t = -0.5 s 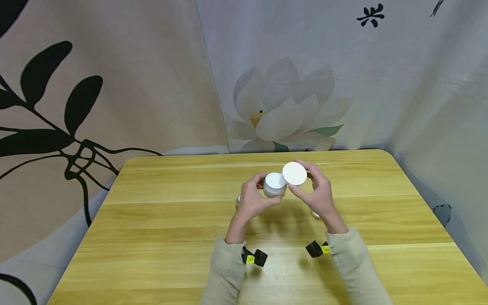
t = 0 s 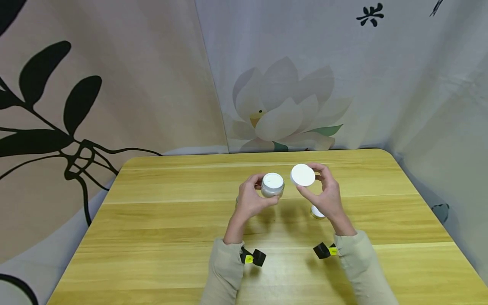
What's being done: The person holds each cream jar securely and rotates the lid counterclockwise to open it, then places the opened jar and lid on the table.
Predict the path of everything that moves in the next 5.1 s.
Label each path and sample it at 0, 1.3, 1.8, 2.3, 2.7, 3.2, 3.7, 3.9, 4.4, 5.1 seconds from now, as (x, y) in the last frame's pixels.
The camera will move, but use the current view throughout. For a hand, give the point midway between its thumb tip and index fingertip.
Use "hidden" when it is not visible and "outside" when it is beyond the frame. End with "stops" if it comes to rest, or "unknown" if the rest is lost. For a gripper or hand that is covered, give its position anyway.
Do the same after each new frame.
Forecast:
cream jar with white inner seal: (273, 184) (272, 185) (272, 185) (272, 184) (272, 185) (272, 186) (272, 185) (272, 186) (271, 187) (272, 195)
round white jar lid: (303, 175) (307, 181) (308, 183) (306, 186) (304, 191) (301, 196) (297, 205) stops
right hand: (299, 177) (304, 182) (302, 183) (298, 185) (294, 189) (291, 195) (287, 205) (285, 208) stops

